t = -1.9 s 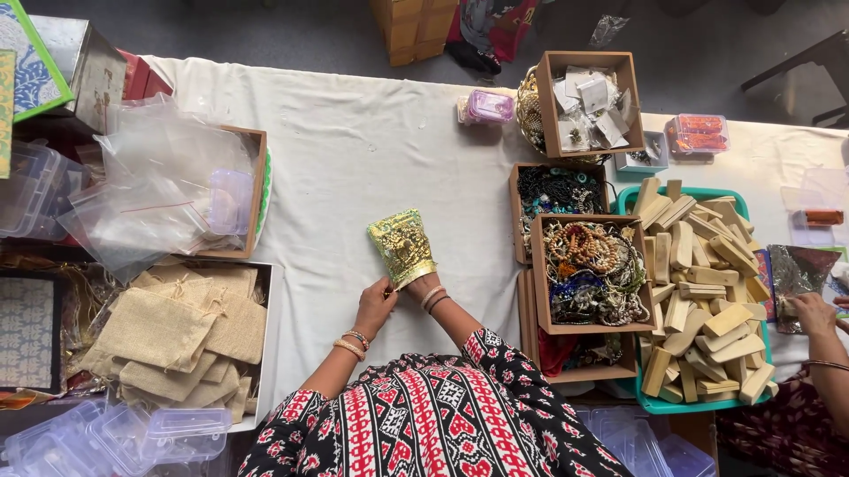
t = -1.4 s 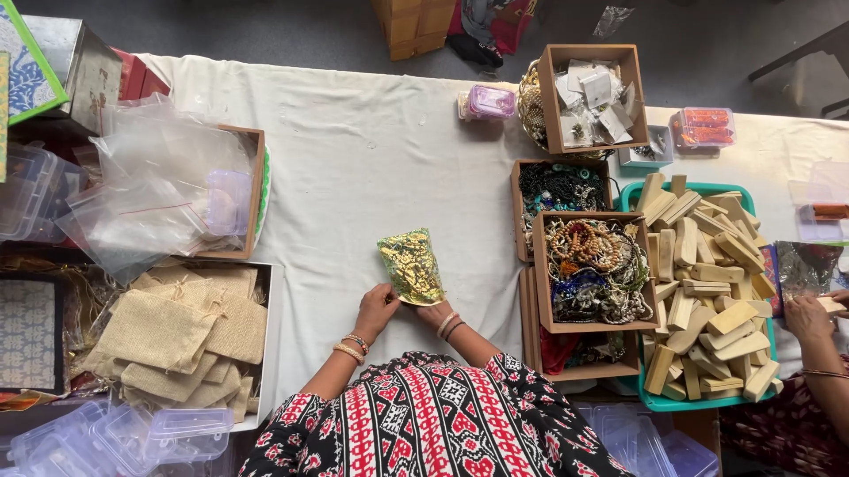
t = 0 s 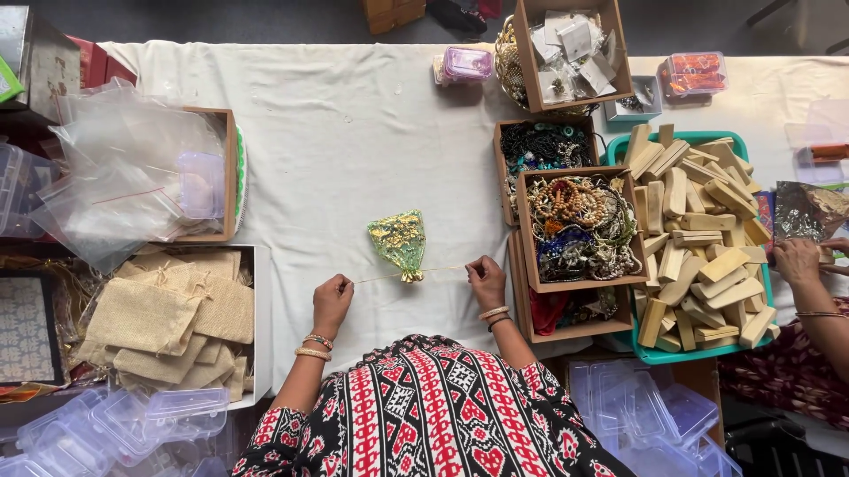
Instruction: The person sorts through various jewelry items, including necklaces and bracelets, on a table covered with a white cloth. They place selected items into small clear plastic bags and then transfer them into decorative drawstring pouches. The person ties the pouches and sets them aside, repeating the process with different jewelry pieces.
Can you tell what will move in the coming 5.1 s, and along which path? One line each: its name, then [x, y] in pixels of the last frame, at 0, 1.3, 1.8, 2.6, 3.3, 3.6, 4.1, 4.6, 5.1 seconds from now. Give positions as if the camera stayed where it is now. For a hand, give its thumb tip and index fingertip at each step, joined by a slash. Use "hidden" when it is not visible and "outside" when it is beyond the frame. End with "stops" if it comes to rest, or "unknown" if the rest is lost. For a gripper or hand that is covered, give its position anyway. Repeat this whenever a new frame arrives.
green and gold drawstring pouch: [399, 244] [394, 248] [395, 246] [330, 141] [269, 130] stops
left hand: [352, 284]/[348, 286] [341, 287]/[336, 288] [329, 291]/[324, 285] [325, 302]/[316, 282] [321, 301]/[313, 281] [320, 302]/[313, 280] [322, 294]/[317, 274] [331, 274]/[332, 269] [398, 251]/[399, 248]
right hand: [466, 266]/[470, 269] [428, 275]/[429, 272] [397, 284]/[388, 277] [328, 128]/[324, 125] [232, 98]/[229, 98] [281, 107]/[273, 105] [431, 287]/[426, 271] [589, 157]/[587, 156] [570, 161]/[575, 149]

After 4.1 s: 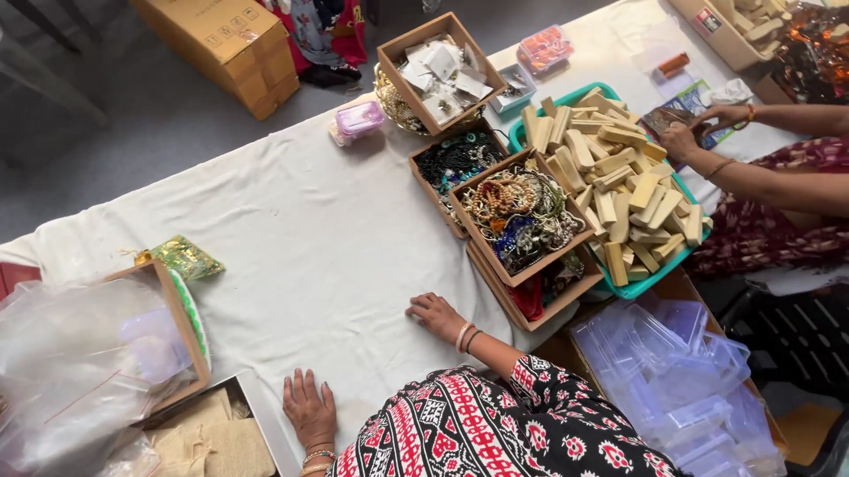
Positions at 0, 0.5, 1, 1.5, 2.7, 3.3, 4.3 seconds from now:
black beaded necklace: hidden hidden hidden [518, 117] [429, 232] [477, 225] [448, 204]
left hand: [324, 384]/[309, 368] [323, 362]/[321, 356] [373, 308]/[373, 304] [424, 250]/[422, 242] [421, 227]/[429, 216] [442, 238]/[433, 227] [463, 177]/[461, 175]
right hand: [418, 321]/[407, 310] [488, 148]/[487, 148] [475, 155]/[474, 144] [529, 99]/[521, 100] [451, 209]/[425, 208] [473, 205]/[462, 196] [432, 240]/[424, 230]

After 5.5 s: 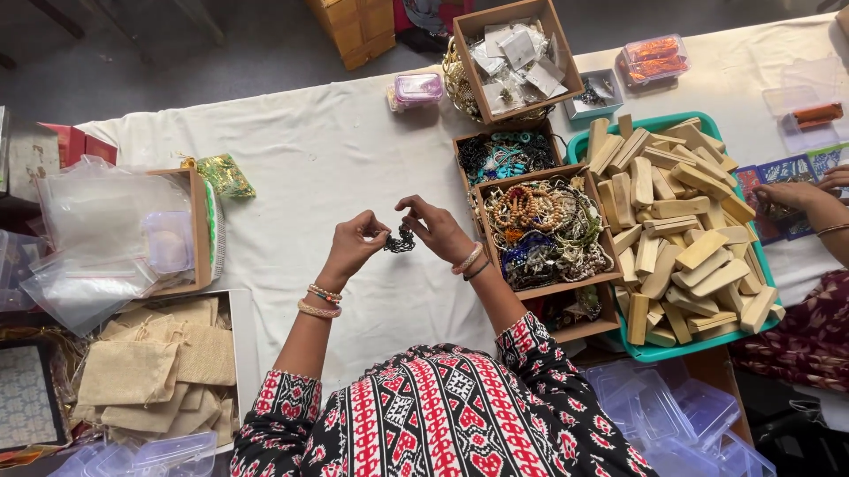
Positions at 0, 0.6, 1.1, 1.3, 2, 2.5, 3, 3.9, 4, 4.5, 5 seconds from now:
black beaded necklace: [399, 240] [391, 232] [373, 259] [387, 246] [414, 245] [391, 252] [170, 281] [191, 256] [224, 250] [339, 252] [370, 266]
small clear zip bag: hidden hidden hidden hidden hidden [95, 309] [116, 294] [123, 260] [157, 251] [263, 241] [351, 268]
left hand: [385, 230]/[373, 235] [380, 216]/[383, 211] [364, 286]/[365, 286] [337, 309]/[339, 302] [74, 315]/[66, 316] [69, 335]/[52, 329] [92, 294]/[85, 298] [134, 290]/[98, 275] [131, 288]/[102, 277] [287, 278]/[283, 277] [359, 274]/[348, 278]
right hand: [403, 220]/[400, 206] [394, 223]/[373, 237] [378, 241]/[367, 244] [375, 238]/[379, 235] [399, 240]/[408, 236] [377, 245]/[386, 240] [162, 301]/[148, 277] [176, 261]/[167, 238] [210, 252]/[202, 231] [326, 251]/[325, 236] [357, 266]/[363, 251]

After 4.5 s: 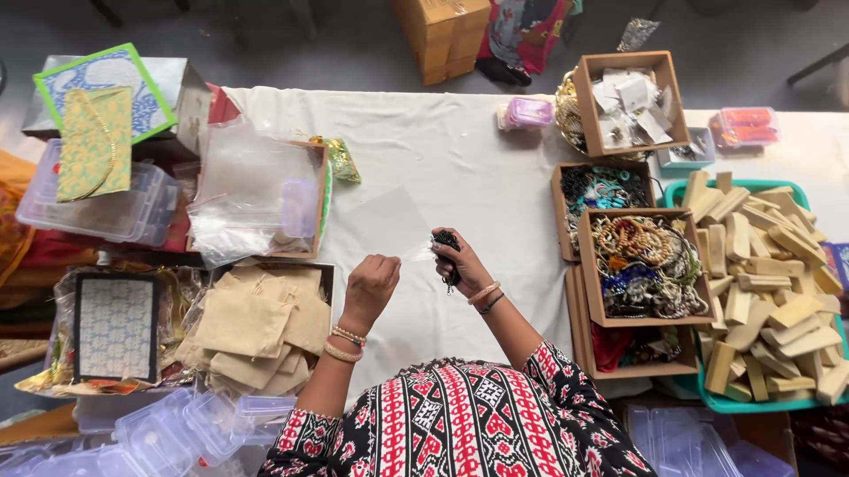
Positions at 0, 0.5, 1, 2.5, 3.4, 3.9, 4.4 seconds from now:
black beaded necklace: [446, 253] [455, 273] [457, 272] [416, 272] [406, 270] [402, 274] [395, 271]
small clear zip bag: [385, 227] [437, 271] [414, 263] [415, 268] [410, 267] [404, 273] [399, 273]
left hand: [398, 266]/[395, 265] [443, 278]/[431, 280] [430, 274]/[429, 259] [423, 283]/[429, 273] [418, 294]/[423, 283] [422, 303]/[429, 289] [427, 303]/[431, 292]
right hand: [435, 249]/[434, 235] [444, 270]/[450, 257] [461, 263]/[462, 249] [417, 271]/[413, 252] [416, 289]/[408, 269] [419, 302]/[414, 299] [405, 308]/[394, 292]

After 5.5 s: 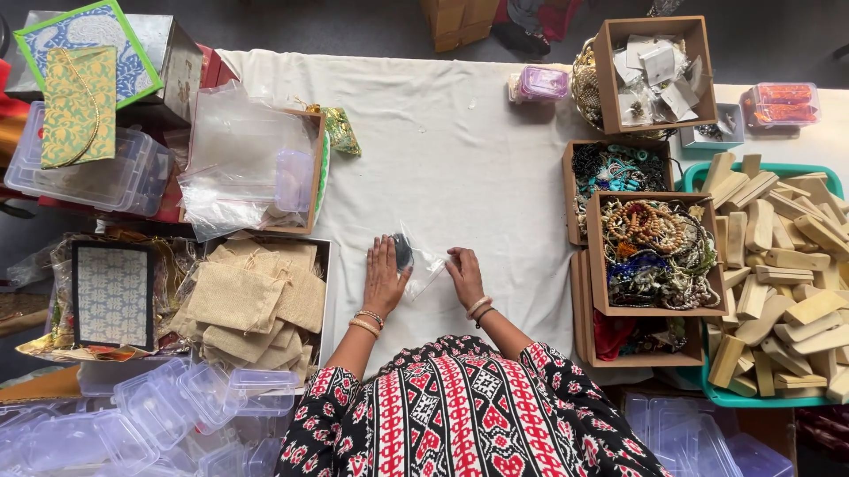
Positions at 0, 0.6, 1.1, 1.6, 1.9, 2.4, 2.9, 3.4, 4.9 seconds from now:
black beaded necklace: [401, 252] [410, 251] [416, 250] [418, 257] [416, 262] [419, 261] [420, 259] [418, 258] [434, 239]
small clear zip bag: [417, 262] [417, 257] [425, 252] [424, 247] [420, 252] [420, 252] [421, 250] [420, 248] [434, 238]
left hand: [406, 263]/[385, 235] [405, 235]/[401, 216] [411, 226]/[402, 208] [429, 242]/[423, 236] [420, 240]/[414, 239] [413, 224]/[413, 222] [416, 220]/[414, 220] [407, 232]/[407, 230] [435, 263]/[428, 226]
right hand: [449, 264]/[449, 253] [439, 248]/[435, 241] [448, 247]/[462, 229] [444, 230]/[444, 212] [450, 239]/[446, 235] [440, 230]/[440, 231] [431, 225]/[433, 224] [436, 236]/[437, 222] [447, 232]/[442, 227]

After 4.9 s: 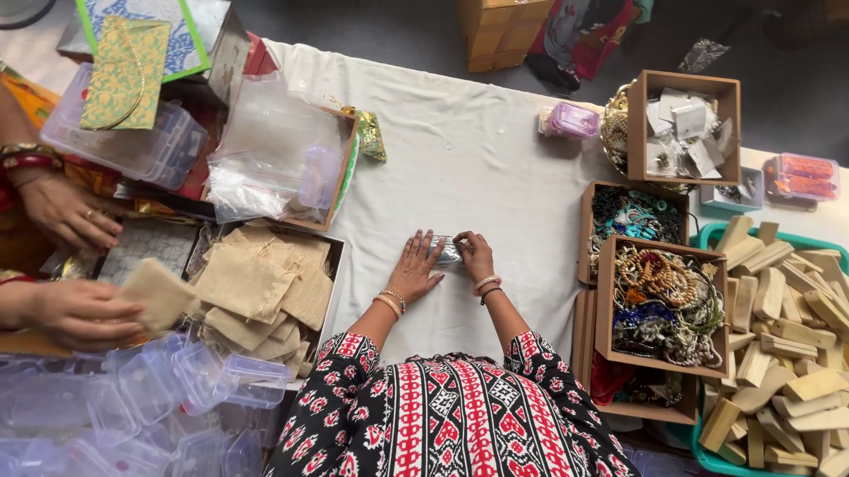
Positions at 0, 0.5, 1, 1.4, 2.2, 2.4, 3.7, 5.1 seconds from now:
red and gold drawstring pouch: hidden hidden hidden hidden [135, 328] [115, 334] [415, 262] [419, 258]
left hand: [442, 274]/[442, 236] [413, 293]/[415, 281] [236, 284]/[231, 281] [157, 298]/[154, 301] [133, 322]/[120, 326] [128, 327]/[111, 333] [410, 253]/[402, 230] [424, 243]/[416, 244]
right hand: [459, 245]/[455, 239] [445, 250]/[451, 243] [449, 253]/[456, 244] [450, 254]/[458, 244] [454, 250]/[462, 241] [437, 236]/[439, 219] [446, 241]/[447, 238] [442, 246]/[446, 241]

